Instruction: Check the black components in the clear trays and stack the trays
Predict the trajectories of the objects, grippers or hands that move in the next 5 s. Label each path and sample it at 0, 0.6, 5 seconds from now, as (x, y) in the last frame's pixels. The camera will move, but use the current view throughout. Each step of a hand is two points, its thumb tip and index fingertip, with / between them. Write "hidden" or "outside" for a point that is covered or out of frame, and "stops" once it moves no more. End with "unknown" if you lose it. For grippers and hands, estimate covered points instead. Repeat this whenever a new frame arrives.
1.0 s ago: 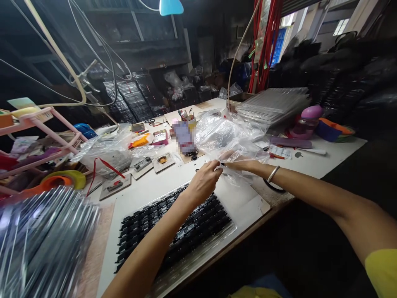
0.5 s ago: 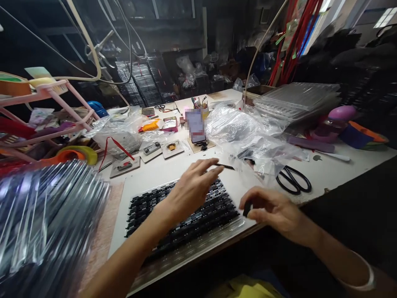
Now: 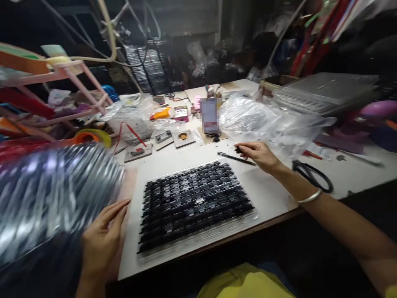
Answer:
small black component: (239, 151) (225, 156) hidden
left hand: (131, 206)/(133, 200) (136, 199)/(137, 193) (117, 231)/(127, 221)
right hand: (239, 147)/(235, 148) (224, 156)/(223, 159) unknown

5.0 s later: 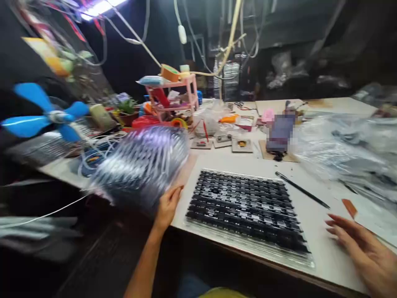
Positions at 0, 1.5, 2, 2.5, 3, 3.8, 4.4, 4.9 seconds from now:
left hand: (182, 187)/(186, 185) (209, 216)/(213, 199) (206, 217)/(208, 195) (205, 218)/(206, 195) (241, 238)/(245, 209) (279, 259)/(279, 225) (198, 217)/(194, 191) (202, 210)/(200, 189)

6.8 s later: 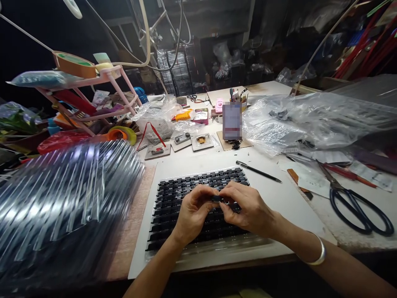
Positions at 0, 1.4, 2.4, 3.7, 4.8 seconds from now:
left hand: (219, 202)/(218, 197) (158, 198)/(160, 186) (151, 254)/(156, 232) (162, 266)/(152, 238) (152, 252)/(147, 231)
right hand: (226, 202)/(219, 201) (224, 186)/(225, 189) (220, 195)/(223, 198) (199, 259)/(195, 230) (269, 220)/(265, 206)

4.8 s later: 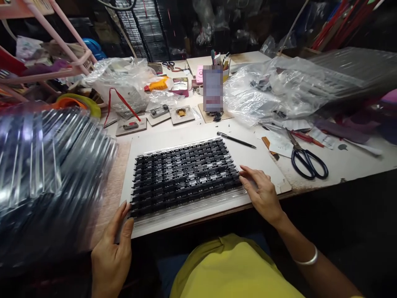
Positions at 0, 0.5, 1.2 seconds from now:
left hand: (131, 219)/(124, 203) (127, 218)/(127, 203) (127, 212)/(125, 198)
right hand: (242, 178)/(239, 167) (243, 169)/(238, 158) (249, 170)/(243, 161)

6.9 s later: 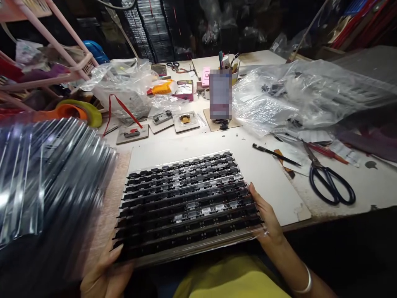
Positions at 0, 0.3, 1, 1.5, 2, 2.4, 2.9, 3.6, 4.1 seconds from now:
clear tray of black components: (186, 205) (190, 204) (195, 197) (196, 195) (192, 193) (192, 192) (188, 193) (182, 197) (182, 196)
left hand: (116, 243)/(109, 219) (117, 243)/(112, 217) (129, 239)/(129, 212) (125, 245)/(131, 216) (131, 246)/(129, 215) (131, 244)/(128, 215) (125, 241)/(120, 216) (102, 245)/(112, 221) (102, 244)/(115, 217)
right hand: (247, 183)/(234, 176) (246, 182)/(233, 175) (259, 182)/(243, 179) (263, 185)/(252, 175) (259, 184)/(248, 176) (256, 184)/(244, 176) (253, 185)/(241, 177) (248, 185)/(236, 178) (250, 186)/(239, 178)

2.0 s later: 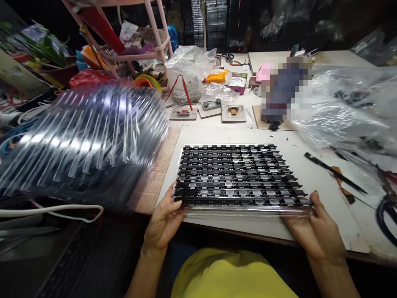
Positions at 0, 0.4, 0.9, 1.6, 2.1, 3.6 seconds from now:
clear tray of black components: (236, 177) (236, 176) (232, 176) (228, 176) (228, 175) (224, 173)
left hand: (182, 199)/(179, 175) (181, 198)/(179, 176) (173, 194)/(170, 175) (160, 190)/(170, 175) (161, 189)/(172, 173) (158, 186)/(175, 175)
right hand: (309, 192)/(296, 180) (305, 191)/(292, 179) (303, 190)/(291, 178) (297, 189)/(286, 177) (299, 190)/(288, 178) (300, 191)/(293, 179)

